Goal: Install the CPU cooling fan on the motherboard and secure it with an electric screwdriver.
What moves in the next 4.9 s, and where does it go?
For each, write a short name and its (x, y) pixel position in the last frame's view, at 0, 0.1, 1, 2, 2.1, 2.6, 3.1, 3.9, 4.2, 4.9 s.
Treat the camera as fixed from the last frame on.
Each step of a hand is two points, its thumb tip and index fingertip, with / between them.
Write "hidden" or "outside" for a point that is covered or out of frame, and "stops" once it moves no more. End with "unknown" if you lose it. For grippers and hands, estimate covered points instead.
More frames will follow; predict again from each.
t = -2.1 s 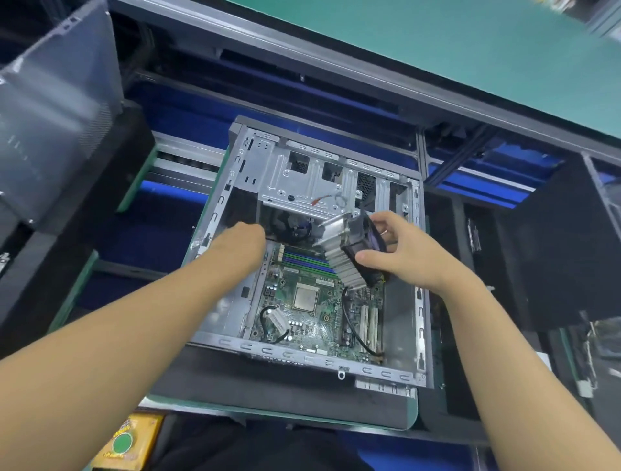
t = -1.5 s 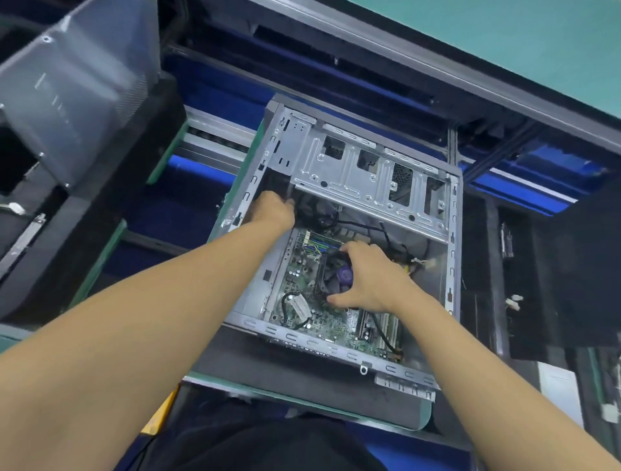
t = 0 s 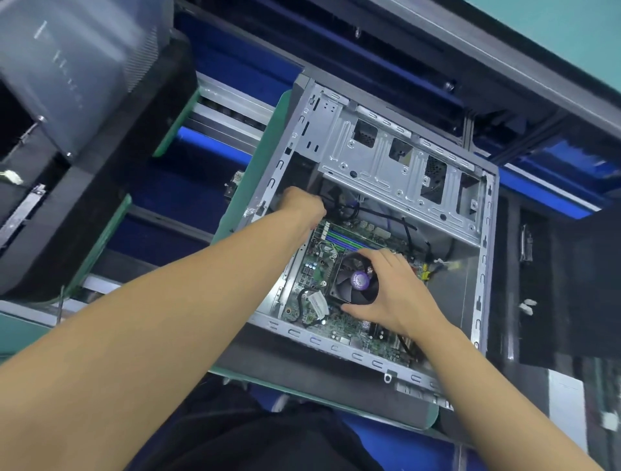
long orange-handled screwdriver: hidden hidden hidden hidden hidden hidden (490, 284) (449, 274) (517, 243) hidden
right hand: (341, 307)/(358, 249) (340, 308)/(355, 250) (345, 306)/(355, 250) (336, 308)/(354, 247) (338, 315)/(356, 246) (364, 306)/(378, 258) (379, 307)/(392, 243) (453, 244)/(459, 249) (523, 204)/(523, 200) outside

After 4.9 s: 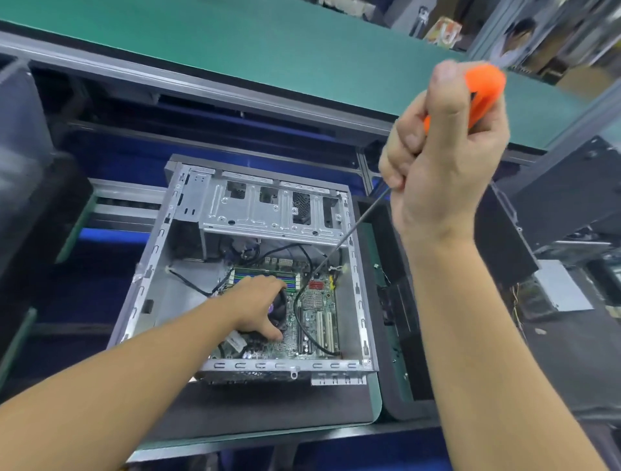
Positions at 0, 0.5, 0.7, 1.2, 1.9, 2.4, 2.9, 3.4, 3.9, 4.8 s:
long orange-handled screwdriver: (403, 175) (344, 209) (347, 213) (350, 212) (330, 210) (469, 193) (390, 267) (356, 279) hidden hidden
left hand: (286, 338)/(282, 292) (283, 331)/(280, 290) (282, 333)/(282, 286) (282, 333)/(282, 287) (281, 336)/(280, 292) (291, 341)/(278, 294) (303, 323)/(287, 275) (293, 288)/(285, 274) (216, 268)/(229, 269) outside
right hand: (424, 73)/(436, 120) (348, 143)/(358, 169) (349, 151)/(356, 173) (354, 146)/(360, 166) (332, 161)/(340, 163) (490, 146)/(486, 147) (387, 242)/(385, 238) (342, 259)/(356, 249) (307, 192)/(299, 184) outside

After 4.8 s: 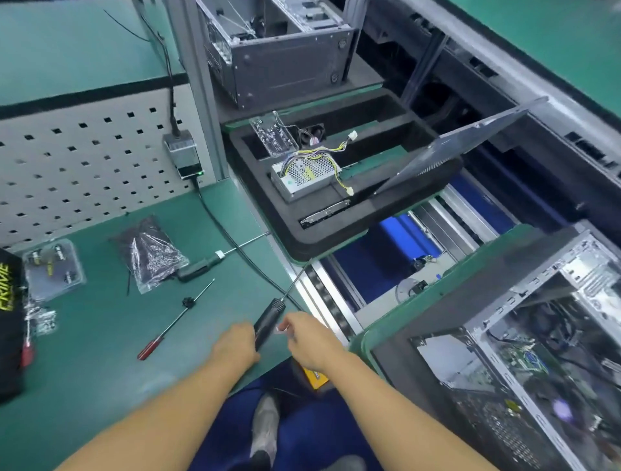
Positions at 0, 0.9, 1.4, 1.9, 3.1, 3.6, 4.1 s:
black corded electric screwdriver: (266, 323) (464, 233) hidden outside outside outside outside
left hand: (257, 357)/(247, 339) (373, 218)/(440, 166) outside (537, 437)/(589, 393) (535, 429)/(562, 398) (533, 428)/(565, 396) (538, 430)/(570, 397)
right hand: (295, 333)/(282, 325) (338, 223)/(350, 190) outside outside outside outside outside

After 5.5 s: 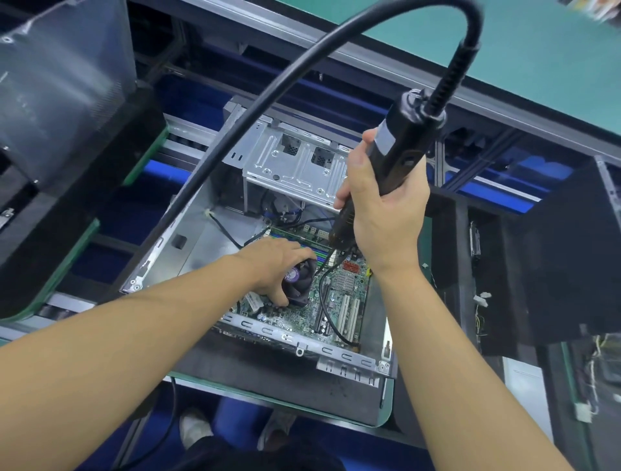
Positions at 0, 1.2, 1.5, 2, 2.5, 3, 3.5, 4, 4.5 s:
black corded electric screwdriver: (385, 170) (401, 202) (397, 203) (401, 209) (383, 207) (390, 210) (361, 206) (369, 209) (375, 212)
left hand: (284, 303)/(312, 254) (283, 303)/(310, 260) (283, 303)/(310, 259) (283, 301)/(313, 256) (285, 302)/(309, 257) (285, 302)/(309, 258) (287, 303)/(306, 260) (290, 305)/(302, 264) (288, 303)/(300, 263)
right hand: (352, 149)/(368, 144) (368, 176)/(385, 173) (361, 173)/(384, 175) (369, 185)/(385, 181) (339, 178)/(364, 176) (353, 194)/(370, 191) (318, 189)/(339, 177) (330, 194)/(347, 181) (334, 197)/(350, 188)

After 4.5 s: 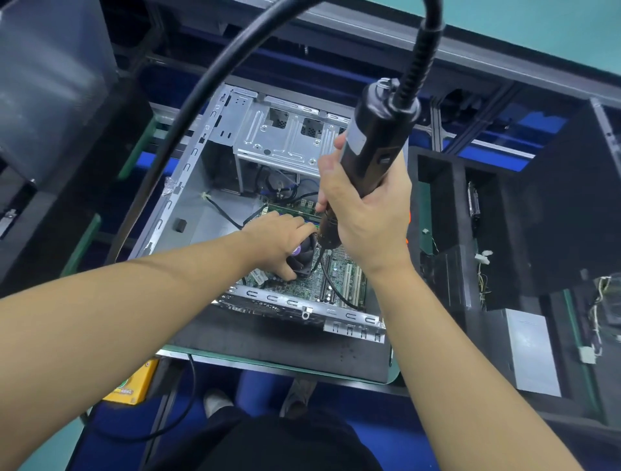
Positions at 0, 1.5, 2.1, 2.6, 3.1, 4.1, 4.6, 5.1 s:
black corded electric screwdriver: (363, 165) (279, 78) (289, 120) (283, 116) (263, 144) (262, 145) (255, 143) (256, 139)
left hand: (291, 275)/(300, 236) (262, 266)/(275, 215) (244, 256)/(265, 235) (249, 260)/(275, 219) (268, 269)/(284, 235) (271, 271)/(281, 234) (275, 268)/(278, 241) (275, 267)/(273, 235)
right hand: (321, 154)/(336, 143) (236, 51)/(252, 39) (257, 90)/(272, 95) (252, 88)/(266, 89) (218, 127)/(241, 123) (217, 131)/(238, 127) (211, 137)/(236, 134) (210, 135)/(230, 131)

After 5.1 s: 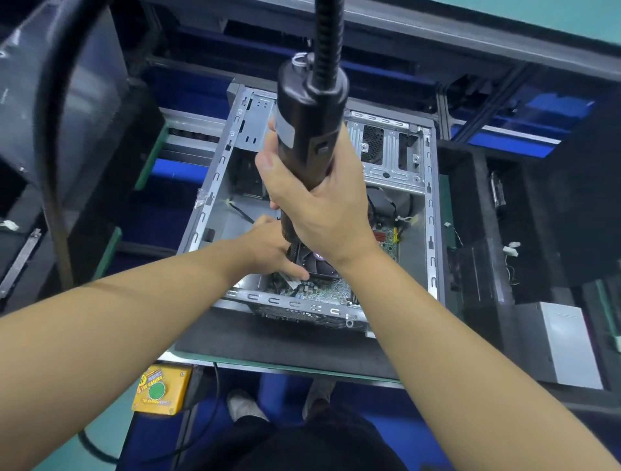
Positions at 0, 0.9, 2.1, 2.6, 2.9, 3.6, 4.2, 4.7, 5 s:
black corded electric screwdriver: (306, 151) (336, 100) (343, 102) (297, 103) (309, 101) (307, 104) (323, 104) (318, 102) (324, 100)
left hand: (307, 273)/(301, 240) (310, 279)/(323, 225) (310, 276)/(297, 237) (310, 274)/(302, 236) (310, 275)/(308, 229) (308, 274)/(304, 221) (311, 269)/(317, 217) (304, 269)/(310, 230) (306, 263)/(309, 223)
right hand: (262, 151)/(277, 144) (291, 91)/(301, 81) (310, 82)/(325, 78) (253, 94)/(270, 75) (265, 97)/(286, 87) (262, 97)/(282, 93) (279, 94)/(296, 81) (275, 95)/(293, 79) (282, 95)/(298, 85)

